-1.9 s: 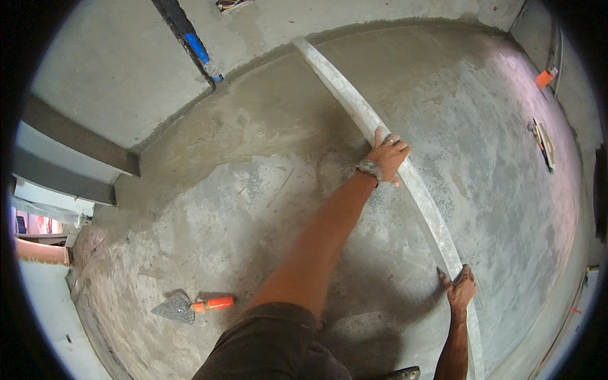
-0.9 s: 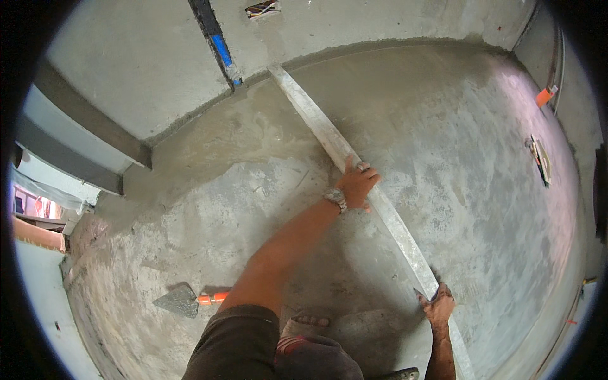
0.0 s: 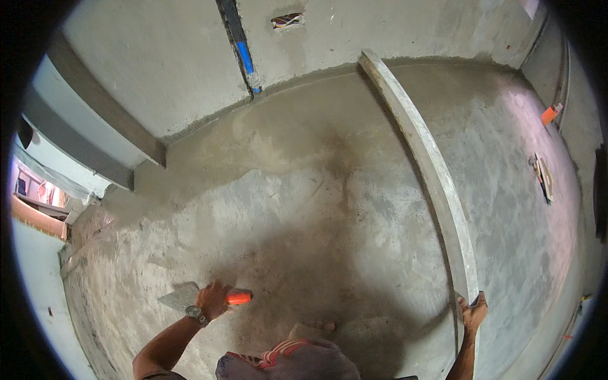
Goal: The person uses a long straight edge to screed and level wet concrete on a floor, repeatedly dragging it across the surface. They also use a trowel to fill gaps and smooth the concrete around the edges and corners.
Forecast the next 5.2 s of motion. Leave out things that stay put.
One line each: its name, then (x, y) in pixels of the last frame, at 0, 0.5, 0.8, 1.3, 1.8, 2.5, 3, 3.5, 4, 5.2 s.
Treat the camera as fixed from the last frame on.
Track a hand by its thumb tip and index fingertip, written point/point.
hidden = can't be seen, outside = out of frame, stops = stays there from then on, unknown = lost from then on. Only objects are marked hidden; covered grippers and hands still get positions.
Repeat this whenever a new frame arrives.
orange-handled pointed trowel: (201, 298) (242, 258) (298, 265) (322, 255) (376, 172) (279, 126) (317, 140) (297, 169) (214, 142) (278, 179)
left hand: (232, 304)/(230, 289) (247, 278)/(243, 263) (281, 262)/(287, 267) (324, 259)/(314, 245) (373, 181)/(367, 184) (268, 135)/(265, 140) (313, 147)/(307, 154) (291, 171)/(289, 178) (212, 153)/(209, 159) (261, 189)/(258, 187)

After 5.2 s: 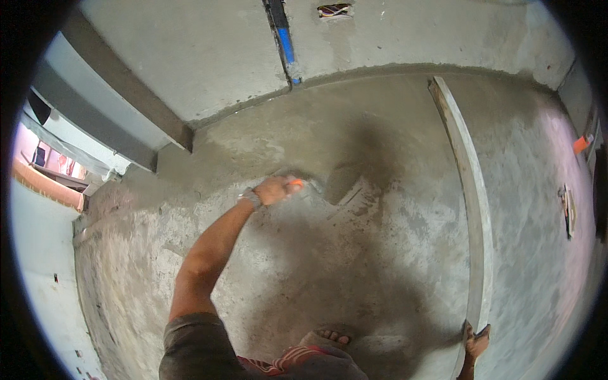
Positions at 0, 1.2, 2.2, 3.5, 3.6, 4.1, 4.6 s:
long aluminum straight edge: (479, 217) (472, 234) (465, 251) (472, 259) (480, 255) (491, 246) (492, 241)
orange-handled pointed trowel: (312, 184) (183, 325) stops
left hand: (291, 190)/(287, 186) (189, 331)/(174, 331) (454, 240)/(472, 215) (460, 241)/(477, 215) (467, 235)/(484, 210) (481, 228)/(494, 202) (482, 229)/(493, 199)
right hand: (469, 326)/(489, 325) (465, 317)/(482, 316) (451, 357)/(468, 358) (459, 357)/(473, 361) (467, 351)/(480, 355) (490, 335)/(508, 331) (490, 321)/(504, 324)

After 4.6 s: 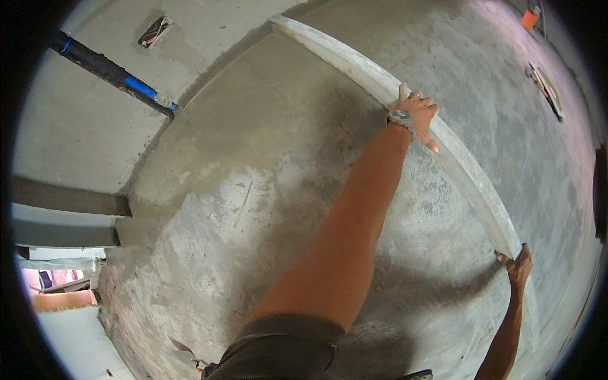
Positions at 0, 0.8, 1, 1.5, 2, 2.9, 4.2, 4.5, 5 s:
long aluminum straight edge: (459, 160) (445, 174) (439, 178) (422, 191) (405, 202) (376, 214) (325, 258) (337, 250) (347, 237)
left hand: (434, 153)/(434, 109) (416, 170)/(417, 123) (412, 176)/(411, 130) (399, 188)/(397, 140) (384, 200)/(382, 154) (364, 216)/(363, 169) (318, 252)/(310, 206) (332, 246)/(327, 198) (341, 237)/(341, 190)
right hand: (500, 254)/(521, 250) (488, 269)/(510, 265) (485, 274)/(506, 270) (476, 283)/(501, 276) (468, 292)/(495, 274) (459, 300)/(486, 285) (440, 320)/(458, 310) (442, 319)/(467, 311) (443, 318)/(468, 307)

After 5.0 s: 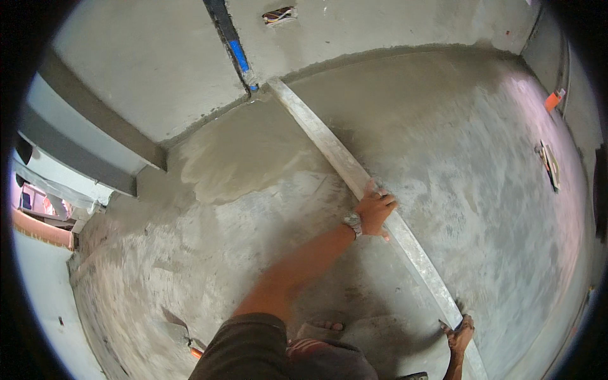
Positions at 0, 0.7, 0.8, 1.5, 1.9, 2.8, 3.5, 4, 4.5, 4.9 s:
long aluminum straight edge: (401, 234) (380, 229) (383, 231) (423, 265) (435, 270) (456, 241) (446, 218) stops
orange-handled pointed trowel: (187, 340) (187, 340) (187, 340) (187, 340) (187, 340) (187, 339) (252, 288) (389, 187) (285, 183) (248, 203)
left hand: (385, 239)/(394, 203) (269, 301)/(256, 276) (246, 320)/(229, 300) (207, 363)/(189, 355) (207, 352)/(192, 348) (206, 335)/(204, 338) (279, 316)/(274, 303) (188, 296)/(174, 287) stops
right hand: (442, 326)/(462, 320) (435, 326)/(452, 310) (429, 317)/(447, 302) (443, 312)/(459, 296) (455, 317)/(469, 301) (469, 328)/(483, 318) (269, 299)/(277, 286) (377, 202)/(383, 207) (288, 212)/(297, 208) (254, 228)/(268, 218)

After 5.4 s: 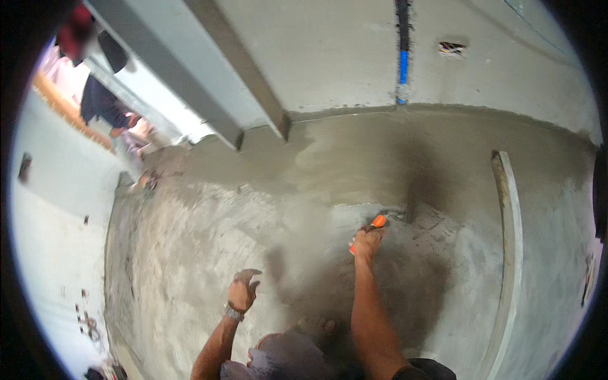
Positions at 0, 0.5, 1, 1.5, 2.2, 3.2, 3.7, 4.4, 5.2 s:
orange-handled pointed trowel: (382, 219) (384, 218) (374, 226) (287, 197) (308, 192) (429, 190) (427, 168) (409, 147) (350, 152)
left hand: (258, 280)/(257, 275) (223, 287)/(212, 279) (198, 266)/(188, 273) (196, 267)/(187, 274) (197, 269)/(187, 276) (193, 269)/(184, 274) (193, 270)/(183, 274) (193, 276)/(183, 277) (195, 275)/(186, 278)
right hand: (366, 227)/(380, 227) (373, 227)/(379, 228) (359, 233)/(363, 231) (285, 213)/(288, 214) (302, 208)/(308, 212) (408, 198)/(409, 203) (404, 178)/(407, 184) (390, 160)/(396, 167) (344, 168)/(353, 172)

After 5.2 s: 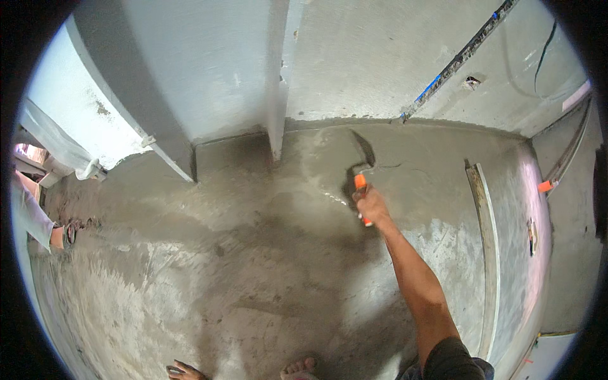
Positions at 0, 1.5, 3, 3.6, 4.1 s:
orange-handled pointed trowel: (362, 173) (262, 247) (230, 221) (287, 251) (260, 285)
right hand: (358, 194)/(363, 196) (246, 277)/(256, 262) (235, 243)/(247, 235) (269, 273)/(277, 267) (262, 301)/(271, 285)

